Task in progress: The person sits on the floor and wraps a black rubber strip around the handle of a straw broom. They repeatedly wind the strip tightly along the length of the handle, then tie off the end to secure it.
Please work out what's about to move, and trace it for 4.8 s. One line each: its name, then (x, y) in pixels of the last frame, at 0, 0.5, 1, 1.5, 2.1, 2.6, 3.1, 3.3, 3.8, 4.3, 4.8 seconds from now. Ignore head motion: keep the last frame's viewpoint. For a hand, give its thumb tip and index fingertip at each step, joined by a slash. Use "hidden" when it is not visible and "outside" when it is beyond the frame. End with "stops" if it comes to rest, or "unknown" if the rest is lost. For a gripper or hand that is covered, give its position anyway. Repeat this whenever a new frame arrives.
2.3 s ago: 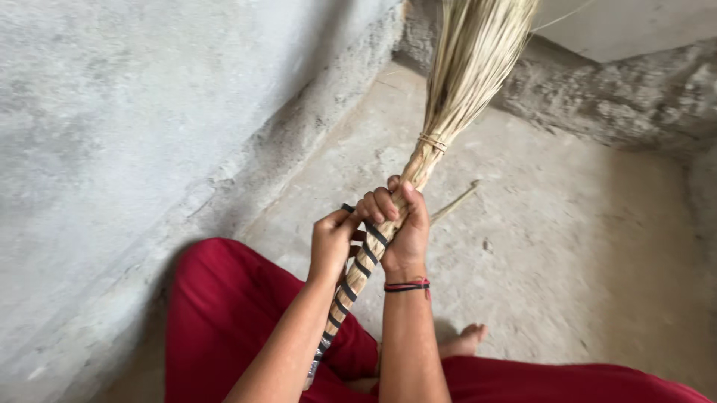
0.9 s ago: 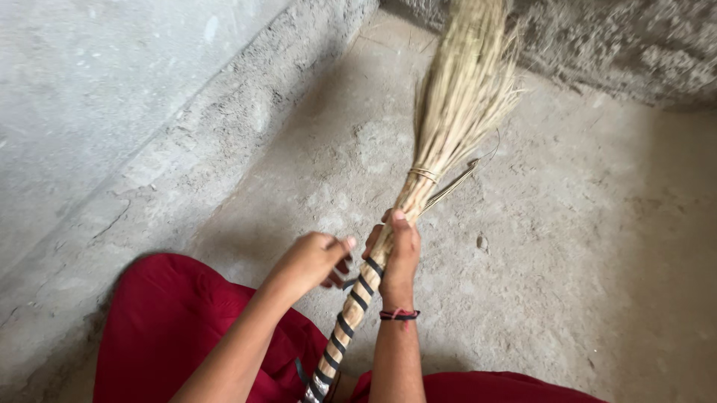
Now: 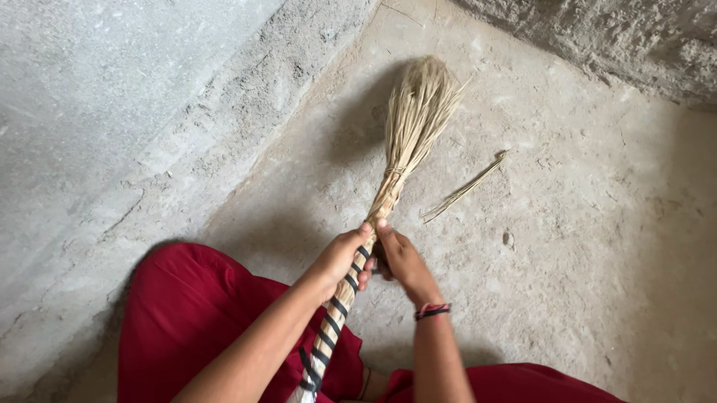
straw broom: (387, 196) (368, 201) (391, 216) (396, 216) (392, 207) (432, 223) (390, 204) (407, 212) (411, 224) (412, 231) (420, 227)
black rubber strip: (351, 282) (337, 261) (373, 246) (372, 234) (363, 258) (364, 293) (355, 262) (363, 261) (386, 265) (379, 243) (365, 294)
left hand: (366, 224)/(373, 249) (349, 224)/(359, 243) (370, 250)/(363, 252) (375, 258)/(371, 244) (369, 234)/(376, 247) (381, 256)/(398, 275) (367, 264)/(363, 275) (376, 270)/(366, 273) (388, 276)/(376, 258) (391, 258)/(377, 260) (381, 250)/(393, 263)
right hand: (385, 223)/(371, 245) (395, 266)/(389, 272) (422, 163)/(416, 167) (362, 101)/(352, 114) (430, 181)/(422, 179) (396, 255)/(386, 249) (385, 269)/(379, 273) (394, 271)/(386, 281) (431, 267)/(421, 285) (398, 150)/(389, 166) (428, 238)/(412, 231)

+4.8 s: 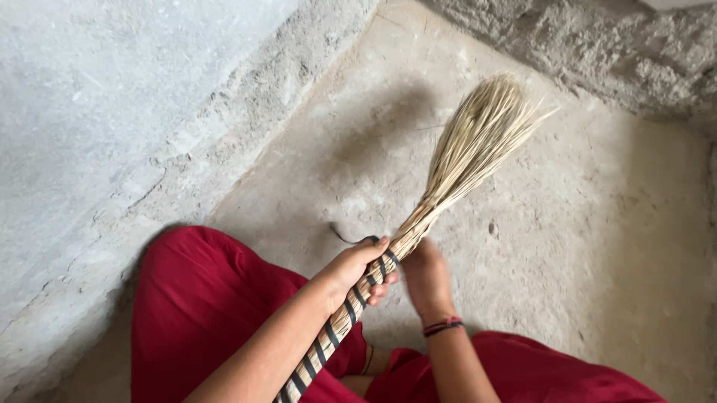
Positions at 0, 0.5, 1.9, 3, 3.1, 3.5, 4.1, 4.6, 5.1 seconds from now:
straw broom: (420, 218) (439, 229) (479, 217) (411, 212) (413, 218) (402, 237) (394, 250) stops
black rubber strip: (369, 280) (372, 298) (405, 320) (381, 263) (379, 269) (375, 290) (361, 324) (364, 326) (357, 326)
small sprig of straw: (466, 191) (466, 191) (466, 191) (466, 191) (466, 191) (466, 191) (483, 196) (499, 220) (468, 243)
left hand: (384, 238)/(394, 252) (394, 249)/(413, 272) (427, 278)/(425, 255) (395, 233)/(405, 255) (395, 239)/(405, 261) (389, 259)/(394, 280) (389, 276)/(381, 288) stops
right hand: (424, 231)/(408, 225) (397, 255)/(381, 247) (445, 274)/(431, 276) (508, 222)/(505, 213) (502, 213)/(492, 200) (476, 200)/(470, 188) (517, 184)/(515, 186) (527, 187)/(517, 191) (464, 263)/(479, 272)

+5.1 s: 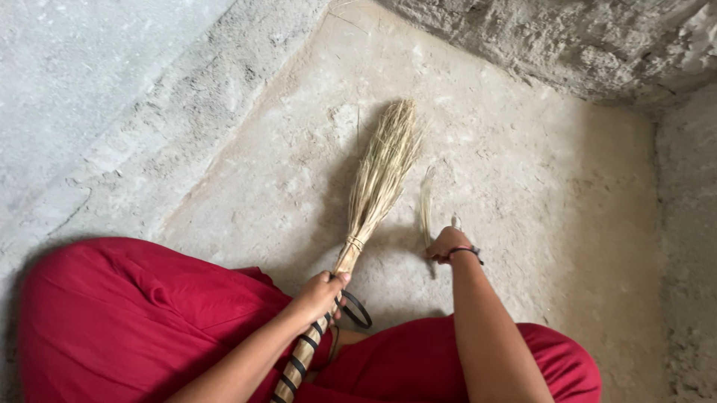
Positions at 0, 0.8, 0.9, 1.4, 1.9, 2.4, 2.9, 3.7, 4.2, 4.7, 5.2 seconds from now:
black rubber strip: (319, 325) (322, 326) (321, 325) (320, 333) (316, 339) (317, 340) (320, 343) (323, 345) (325, 347) stops
small sprig of straw: (427, 229) (372, 190) (371, 192) (372, 203) (372, 201) (363, 211) (369, 216) (369, 210) (357, 205) stops
right hand: (427, 248)/(441, 255) (368, 212)/(368, 212) (365, 216)/(366, 217) (363, 227)/(369, 236) (359, 228)/(365, 231) (351, 240)/(363, 240) (358, 241)/(362, 243) (363, 239)/(368, 245) (360, 240)/(360, 237) stops

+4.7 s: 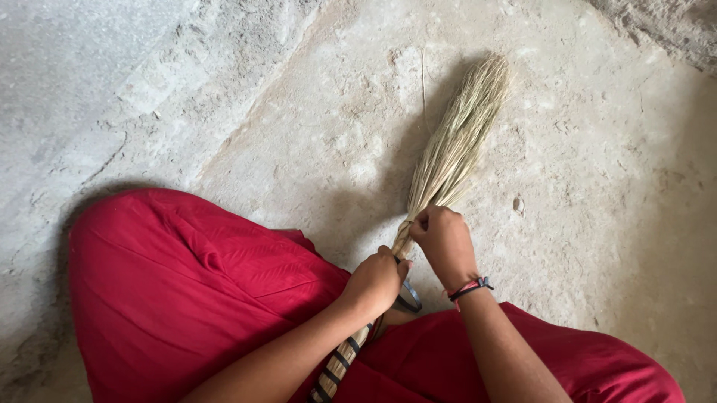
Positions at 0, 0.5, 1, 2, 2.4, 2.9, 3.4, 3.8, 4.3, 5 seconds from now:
straw broom: (407, 233) (406, 233) (412, 226) (446, 223) (479, 221) (488, 249) (518, 264) (472, 227) (448, 238) (419, 263)
black rubber strip: (363, 332) (362, 333) (372, 308) (426, 262) (469, 248) (426, 307) (430, 319) (408, 294) (429, 268) (312, 340)
small sprig of straw: (439, 195) (439, 196) (442, 199) (498, 199) (524, 201) (564, 203) (558, 191) (553, 180) hidden hidden
left hand: (409, 263)/(386, 264) (409, 264)/(387, 266) (411, 254)/(402, 268) (425, 271)/(414, 257) (449, 260)/(429, 270) (449, 260)/(450, 299) (463, 281)/(482, 338) (444, 269)/(435, 293) (417, 280)/(405, 271) (409, 285)/(393, 268)
right hand: (418, 224)/(421, 225) (418, 224)/(419, 221) (435, 235)/(435, 228) (489, 252)/(473, 274) (485, 177)/(454, 193) (480, 282)/(469, 252) (458, 281)/(451, 259) (469, 276)/(457, 277) (478, 293)/(456, 307) (540, 235)/(521, 241)

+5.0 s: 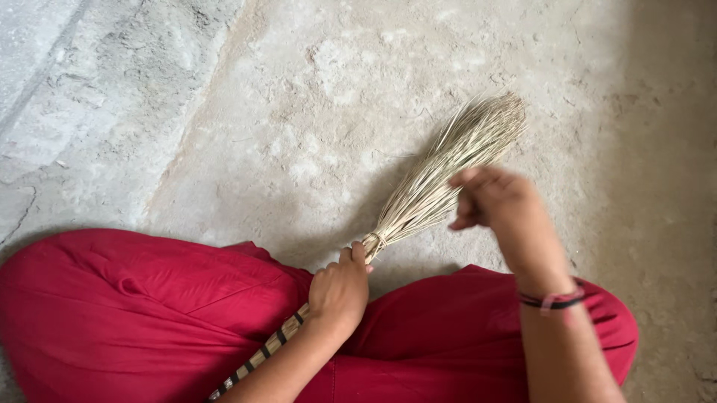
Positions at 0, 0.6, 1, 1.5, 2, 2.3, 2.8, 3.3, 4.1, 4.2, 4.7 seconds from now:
straw broom: (375, 241) (386, 215) (392, 207) (376, 189) (419, 195) (415, 199) (422, 203) (401, 191) (348, 194) (343, 203) (364, 213)
black rubber strip: (283, 336) (340, 266) (315, 291) (332, 266) (375, 260) (377, 265) (372, 275) (355, 271) (307, 294) (305, 304) (319, 314)
left hand: (369, 264)/(352, 252) (370, 225)/(378, 244) (356, 231)/(374, 247) (340, 204)/(377, 234) (370, 192)/(369, 212) (355, 147)/(356, 179) (394, 245)/(399, 261) (376, 230)/(385, 249) (301, 185)/(300, 158) (301, 193)/(337, 176) (356, 236)/(383, 219)
right hand: (465, 187)/(450, 196) (386, 249)/(378, 256) (435, 202)/(429, 198) (443, 169)/(384, 150) (412, 179)/(412, 188) (405, 182)/(408, 197) (421, 189)/(406, 178) (384, 261)/(368, 237) (339, 270)/(350, 266) (341, 273)/(344, 272) (382, 270)/(379, 281)

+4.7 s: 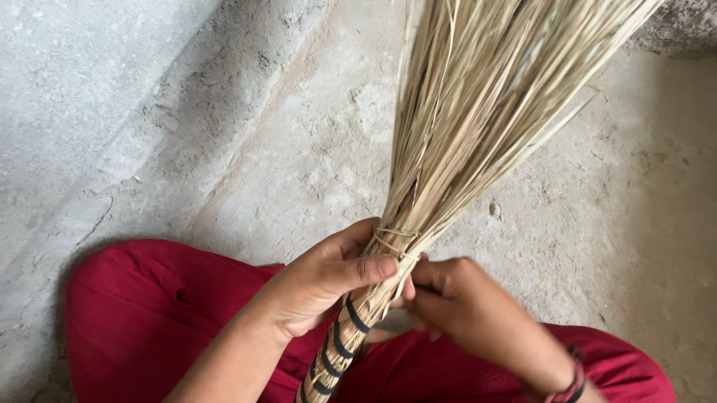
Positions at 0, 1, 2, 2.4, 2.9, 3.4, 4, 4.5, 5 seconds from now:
straw broom: (395, 242) (452, 261) (486, 294) (454, 283) (426, 246) (479, 244) (446, 206) (450, 204) (439, 202)
black rubber strip: (345, 336) (438, 284) (448, 333) (433, 294) (427, 267) (455, 279) (412, 286) (421, 259) (416, 235)
left hand: (388, 259)/(411, 249) (433, 290)/(431, 272) (450, 308)/(469, 315) (437, 325)/(435, 297) (426, 286)/(399, 245) (474, 271)/(459, 267) (426, 210)/(431, 243) (415, 203)/(418, 214) (411, 190)/(433, 212)
right hand: (407, 299)/(403, 310) (445, 271)/(439, 296) (450, 267)/(434, 251) (460, 237)/(455, 224) (502, 311)/(493, 319) (437, 254)/(468, 284) (488, 180)/(485, 186) (439, 192)/(432, 190) (426, 191)/(417, 193)

